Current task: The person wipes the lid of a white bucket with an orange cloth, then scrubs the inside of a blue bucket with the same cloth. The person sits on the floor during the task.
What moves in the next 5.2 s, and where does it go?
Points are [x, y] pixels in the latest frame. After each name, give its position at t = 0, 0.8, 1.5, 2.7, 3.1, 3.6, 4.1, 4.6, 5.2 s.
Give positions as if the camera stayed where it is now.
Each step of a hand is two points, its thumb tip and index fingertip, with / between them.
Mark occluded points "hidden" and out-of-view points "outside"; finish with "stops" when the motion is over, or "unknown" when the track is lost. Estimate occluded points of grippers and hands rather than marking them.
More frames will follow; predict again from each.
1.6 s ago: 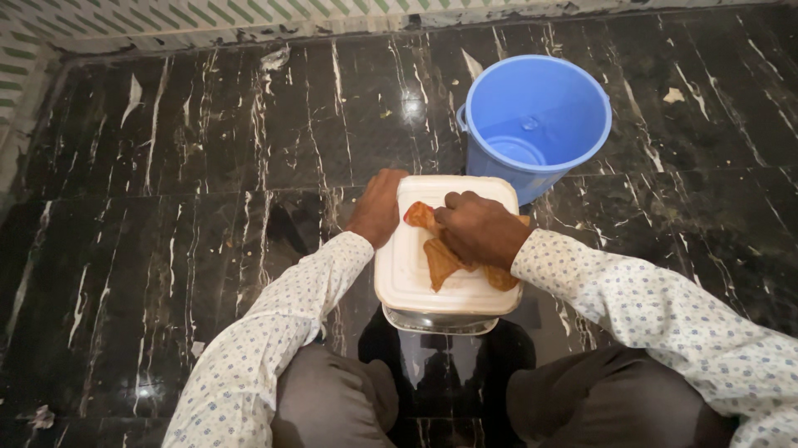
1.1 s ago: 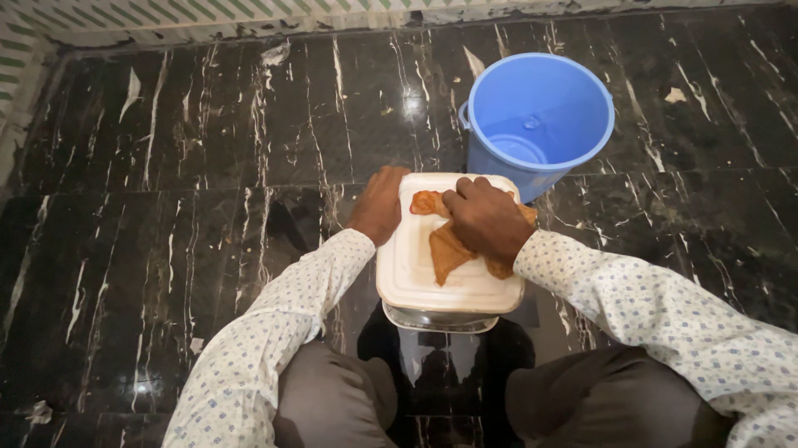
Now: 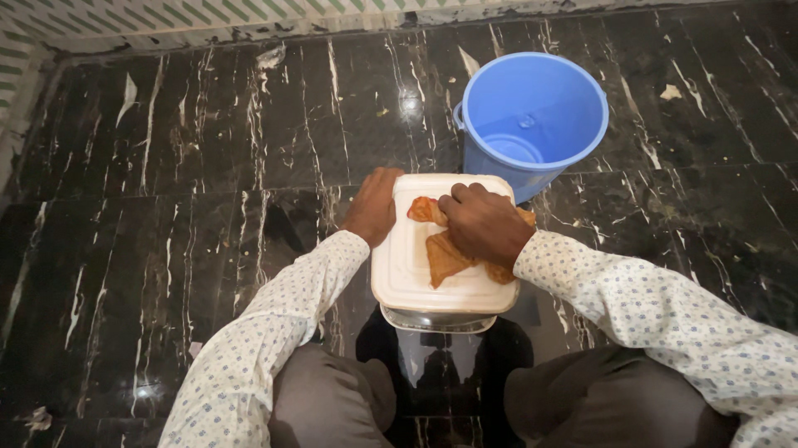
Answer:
orange cloth: [454, 240] [454, 239] [454, 239] [454, 240] [453, 240] [453, 239] [462, 234] [469, 225] [450, 211]
right hand: [453, 223]/[448, 206] [448, 225]/[439, 207] [448, 224]/[439, 203] [447, 221]/[441, 204] [448, 222]/[443, 206] [448, 220]/[440, 203] [457, 216]/[453, 197] [470, 213]/[460, 194] [451, 225]/[452, 211]

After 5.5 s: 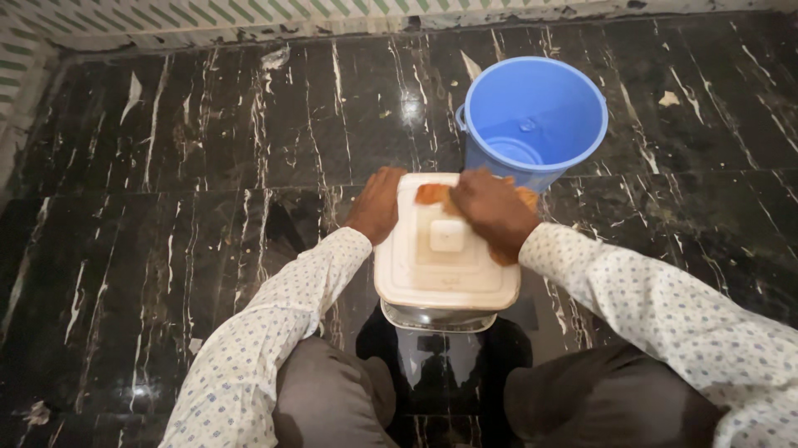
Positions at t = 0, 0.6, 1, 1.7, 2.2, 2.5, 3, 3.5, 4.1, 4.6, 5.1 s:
orange cloth: [454, 202] [443, 197] [455, 180] [505, 264] [459, 291] [457, 225] [430, 226] [419, 241] [429, 221] [431, 223] [426, 237]
right hand: [481, 218]/[459, 202] [455, 216]/[445, 201] [446, 198]/[431, 181] [490, 258]/[488, 250] [436, 256]/[453, 269] [480, 182]/[480, 158] [458, 264]/[434, 213] [444, 245]/[419, 224] [463, 228]/[438, 205] [454, 223]/[429, 197] [440, 239]/[419, 220]

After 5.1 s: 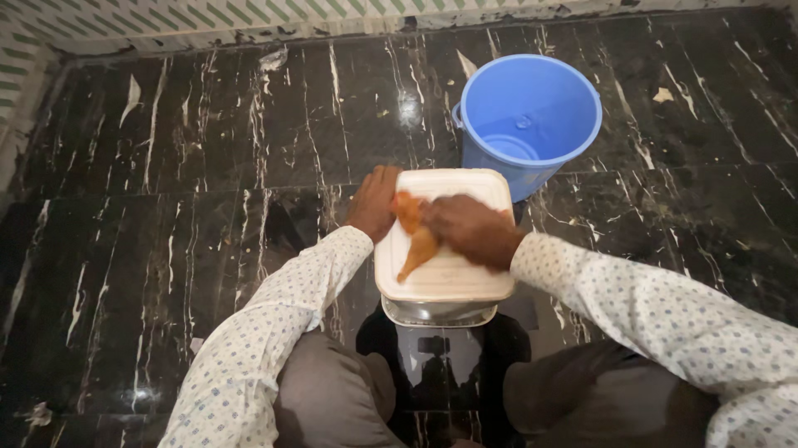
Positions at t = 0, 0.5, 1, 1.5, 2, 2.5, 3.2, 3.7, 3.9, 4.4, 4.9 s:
orange cloth: [421, 231] [417, 229] [416, 230] [420, 231] [418, 232] [414, 241] [418, 227] [419, 231] [461, 201] [461, 216] [471, 239]
left hand: [396, 195]/[398, 175] [394, 197]/[396, 175] [395, 194]/[397, 173] [391, 192]/[396, 170] [386, 188]/[393, 168] [382, 189]/[390, 169] [383, 193]/[393, 171] [385, 193]/[393, 168] [381, 190]/[392, 167] stops
right hand: [436, 233]/[415, 215] [439, 234]/[423, 222] [434, 241]/[423, 237] [446, 246]/[429, 240] [444, 249]/[424, 238] [441, 263]/[421, 251] [441, 235]/[432, 226] [446, 247]/[426, 237] [478, 217]/[469, 196] [479, 219]/[460, 202] [467, 237]/[464, 229]

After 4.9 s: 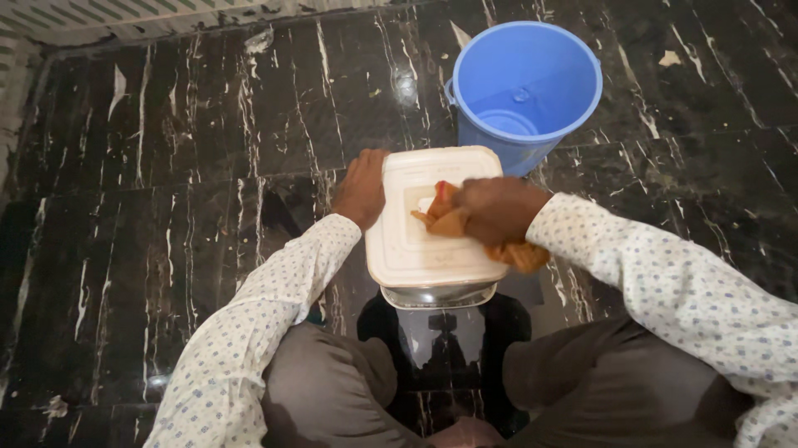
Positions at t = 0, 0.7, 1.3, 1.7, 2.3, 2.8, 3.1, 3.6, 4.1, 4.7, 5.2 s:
orange cloth: [471, 225] [467, 173] [500, 252] [477, 223] [465, 214] [467, 206] [460, 195] [463, 200] [443, 230] [441, 208] [420, 220]
right hand: [467, 224]/[464, 216] [488, 178]/[487, 164] [475, 248]/[480, 238] [460, 180]/[455, 187] [441, 245]/[426, 205] [437, 241]/[413, 209] [455, 197]/[440, 168] [446, 209]/[426, 183] [416, 212]/[400, 204] [438, 253]/[421, 216] [436, 249]/[409, 225]

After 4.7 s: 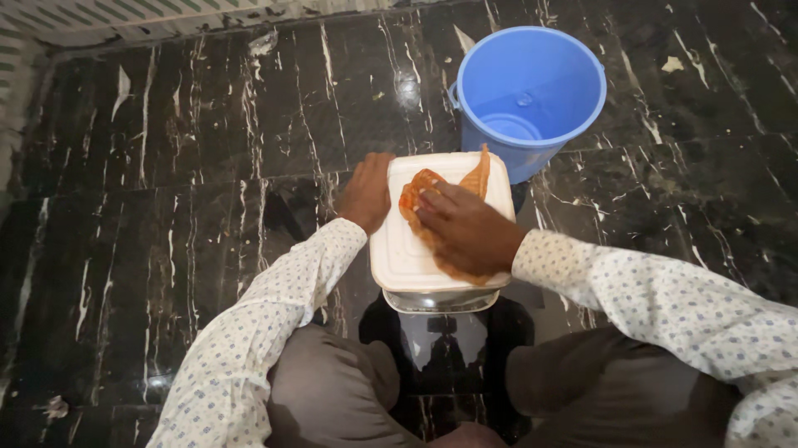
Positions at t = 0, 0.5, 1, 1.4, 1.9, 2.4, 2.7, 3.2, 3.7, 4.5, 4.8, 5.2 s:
orange cloth: [444, 212] [423, 224] [419, 223] [429, 203] [435, 196] [430, 195] [419, 219] [416, 214] [416, 217] [404, 211] [408, 232] [425, 166]
right hand: [440, 257]/[424, 219] [439, 253]/[412, 228] [433, 253]/[413, 238] [437, 223]/[422, 194] [447, 217]/[430, 187] [442, 213]/[431, 195] [429, 251]/[413, 234] [425, 250]/[412, 235] [422, 250]/[415, 241] [417, 224]/[397, 209] [409, 255]/[387, 245] [443, 191]/[429, 169]

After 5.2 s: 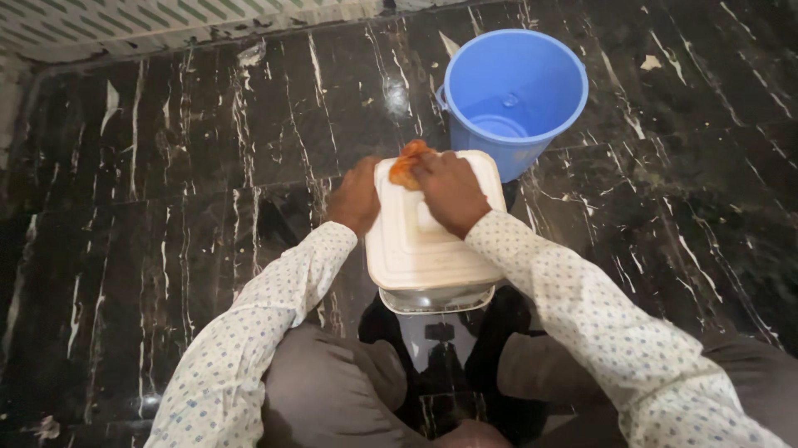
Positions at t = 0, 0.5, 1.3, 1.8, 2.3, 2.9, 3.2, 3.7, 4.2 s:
orange cloth: [413, 168] [492, 189] [473, 263] [450, 229] [446, 231] [407, 199] [394, 180] [387, 172] [389, 158]
square bucket with white lid: [436, 228] [440, 240] [440, 235] [443, 234] [444, 234] [408, 210] [396, 197] stops
left hand: [375, 182]/[378, 163] [388, 185]/[393, 172] [380, 184]/[387, 167] [378, 188]/[383, 172] [379, 188]/[383, 171] [334, 176]/[338, 153] [330, 163]/[330, 143] [349, 153]/[336, 127] [346, 151]/[336, 128]
right hand: [431, 192]/[416, 171] [495, 218]/[493, 202] [495, 225]/[469, 223] [511, 191]/[532, 163] [439, 234]/[442, 197] [399, 199]/[397, 167] [387, 178]/[382, 146] [373, 168]/[376, 133] [380, 168]/[383, 137]

